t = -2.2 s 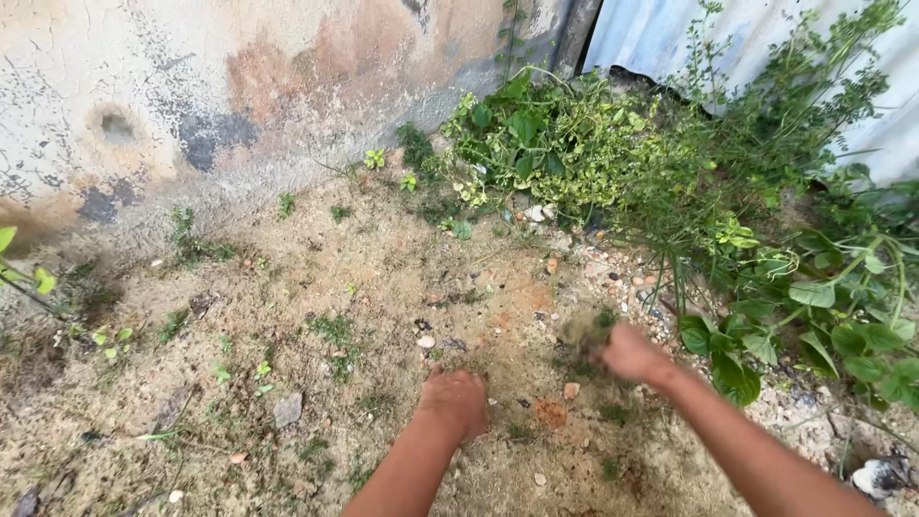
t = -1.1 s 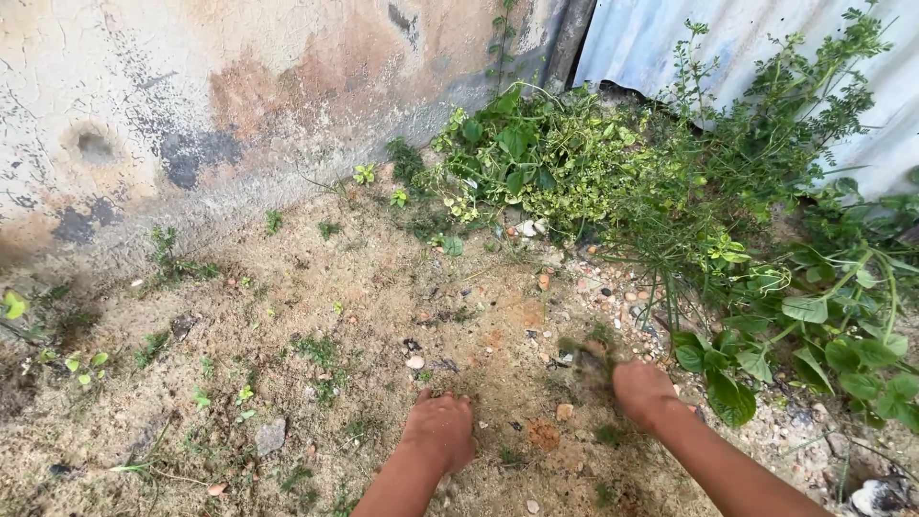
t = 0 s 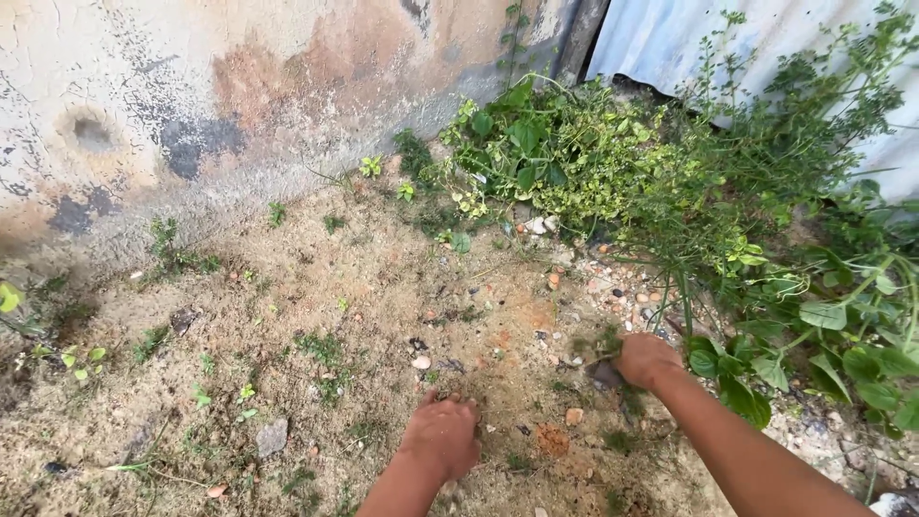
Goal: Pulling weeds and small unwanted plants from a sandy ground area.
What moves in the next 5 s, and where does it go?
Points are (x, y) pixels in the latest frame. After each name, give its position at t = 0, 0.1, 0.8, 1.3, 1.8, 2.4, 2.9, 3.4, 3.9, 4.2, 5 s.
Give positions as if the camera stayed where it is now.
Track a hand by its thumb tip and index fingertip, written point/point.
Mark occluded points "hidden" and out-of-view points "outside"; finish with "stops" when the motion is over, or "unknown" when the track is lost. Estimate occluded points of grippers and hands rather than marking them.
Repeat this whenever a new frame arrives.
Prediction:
clump of pulled grassy weeds: (600, 346) (602, 346) (595, 354) (593, 350) (554, 368) (547, 372) (584, 342) (585, 345) (611, 311) (613, 384) (614, 389)
left hand: (473, 441)/(471, 403) (465, 440)/(471, 405) (469, 442)/(464, 428) (472, 435)/(467, 416) (465, 433)/(469, 401) (472, 439)/(462, 427) (474, 439)/(462, 430) (467, 438)/(458, 431) (467, 438)/(460, 432) (471, 439)/(457, 430) (471, 438)/(456, 420)
right hand: (620, 357)/(629, 355) (621, 365)/(632, 360) (627, 353)/(623, 353) (601, 352)/(613, 351) (590, 350)/(579, 354) (577, 371)/(559, 361) (612, 355)/(614, 358) (601, 359)/(605, 360) (621, 319)/(623, 332) (627, 386)/(636, 386) (623, 385)/(635, 396)

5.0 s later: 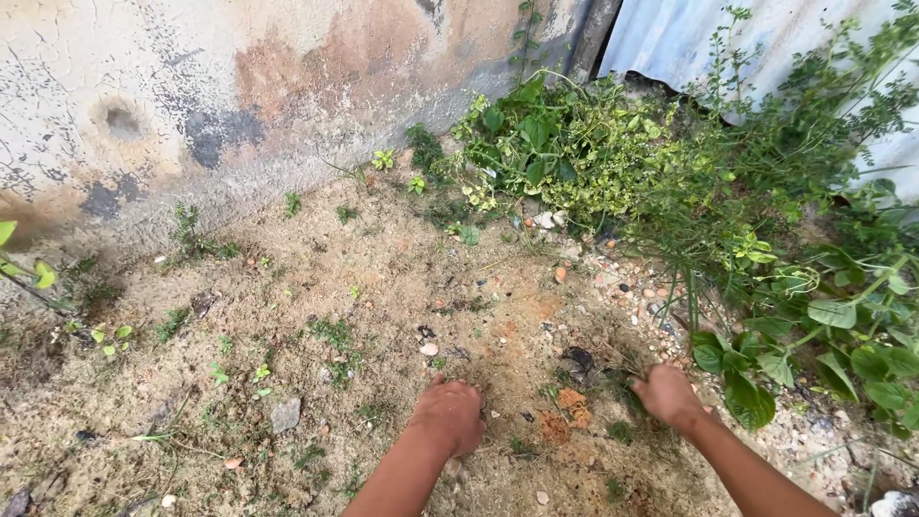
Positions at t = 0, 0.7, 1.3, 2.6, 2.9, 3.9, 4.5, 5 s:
clump of pulled grassy weeds: (623, 385) (564, 358) (567, 380) (625, 376) (630, 382) (603, 407) (570, 401) (574, 397)
dark flat square scrap: (576, 359) (526, 331) (477, 276) stops
orange brick fragment: (573, 404) (549, 386) (540, 384) stops
right hand: (632, 381)/(644, 392) (561, 341)/(548, 345) (567, 377)/(588, 395) (654, 380)/(648, 378) (639, 390)/(651, 381) (603, 435)/(623, 450) (587, 408)/(571, 402) (623, 407)/(604, 384)

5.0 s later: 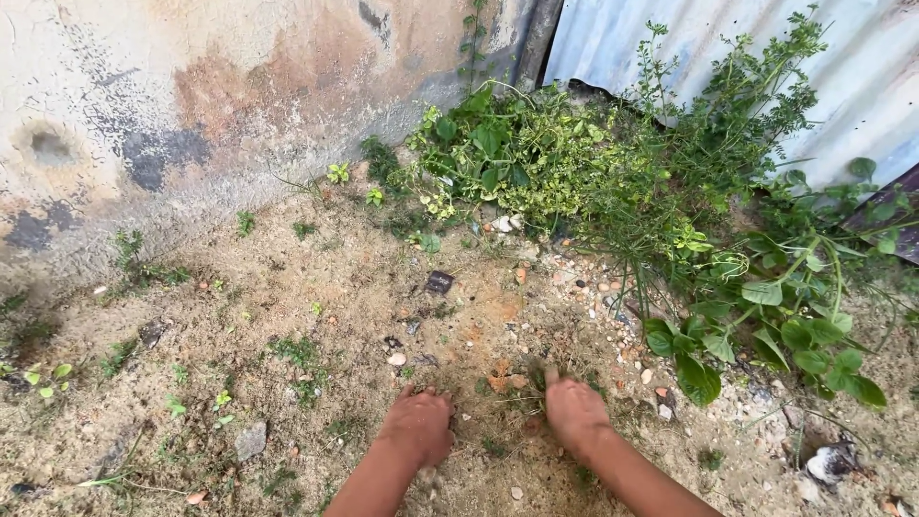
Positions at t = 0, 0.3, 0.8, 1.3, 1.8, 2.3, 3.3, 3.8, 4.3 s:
clump of pulled grassy weeds: (537, 391) (559, 396) (527, 395) (539, 400) (549, 412) (526, 402) (575, 407) (574, 425) (701, 457)
left hand: (436, 430)/(441, 413) (441, 436)/(447, 393) (446, 437)/(445, 397) (437, 432)/(447, 396) (438, 429)/(442, 407) (436, 435)/(440, 416) (438, 431)/(442, 398) stops
right hand: (582, 395)/(564, 376) (596, 400)/(600, 405) (571, 401)/(544, 393) (561, 397)/(559, 403) (589, 398)/(566, 389) (552, 400)/(543, 390) (579, 387)/(580, 375) (587, 421)/(596, 432) (720, 453)/(731, 468)

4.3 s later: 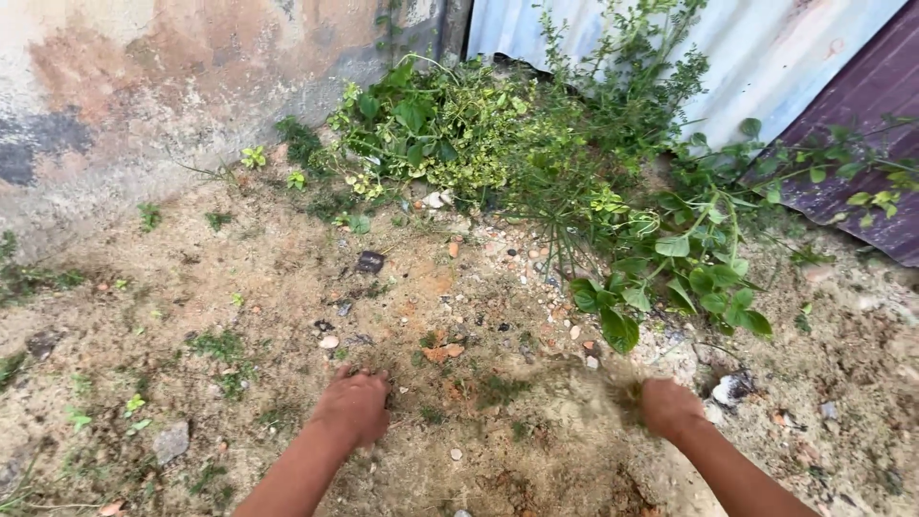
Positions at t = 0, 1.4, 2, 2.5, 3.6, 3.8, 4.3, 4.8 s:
clump of pulled grassy weeds: (629, 401) (558, 362) (584, 368) (583, 358) (597, 384) (589, 389) (633, 387) (615, 378)
right hand: (645, 395)/(654, 406) (558, 338)/(549, 363) (576, 400)/(572, 367) (567, 379)/(569, 392) (601, 380)/(614, 402) (580, 392)/(596, 421) (646, 390)/(652, 408) (604, 396)/(615, 417)

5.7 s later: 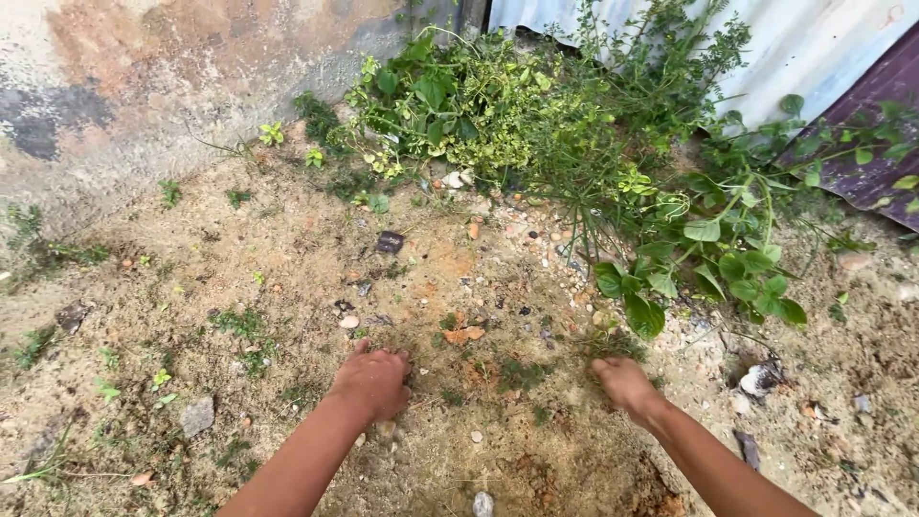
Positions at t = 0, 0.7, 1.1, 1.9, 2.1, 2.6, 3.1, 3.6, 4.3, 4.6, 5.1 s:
thin dark twig: hidden hidden hidden outside outside outside hidden hidden (83, 483) outside outside
left hand: (401, 389)/(405, 355) (408, 392)/(403, 355) (404, 395)/(399, 375) (214, 474)/(158, 418) (200, 490)/(150, 430) (180, 485)/(165, 425) outside outside outside outside outside
right hand: (592, 364)/(595, 373) (507, 375)/(529, 394) (564, 334)/(573, 333) (391, 365)/(410, 360) (377, 362)/(392, 364) (301, 330)/(294, 328) (262, 341)/(276, 353) (78, 466)/(50, 443) (122, 509)/outside (24, 448)/(16, 462) (179, 347)/(177, 349)

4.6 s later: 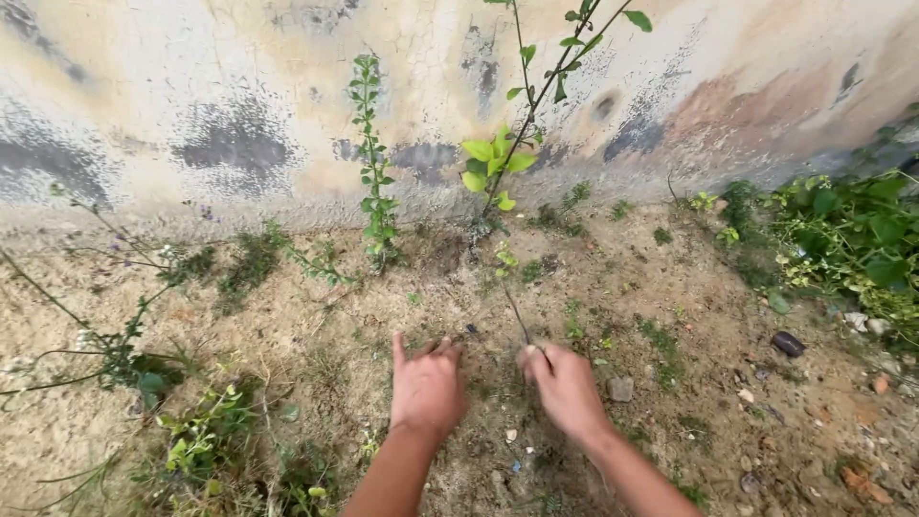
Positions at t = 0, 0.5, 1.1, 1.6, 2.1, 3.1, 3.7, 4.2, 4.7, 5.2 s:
thin dark twig: (517, 316) (484, 294) stops
left hand: (467, 370)/(459, 353) (465, 374)/(455, 351) (477, 402)/(472, 396) (504, 407)/(486, 393) (516, 404)/(501, 385) (508, 396)/(502, 377) (534, 390)/(536, 387) (550, 395)/(536, 396) (563, 406)/(567, 377) (622, 470)/(579, 429)
right hand: (539, 354)/(522, 358) (604, 340)/(587, 338) (521, 388)/(561, 410) (538, 431)/(548, 446) (579, 398)/(605, 419) (566, 410)/(569, 424) (591, 370)/(579, 369) (605, 375)/(597, 384) (591, 406)/(593, 409) (648, 420)/(645, 430)

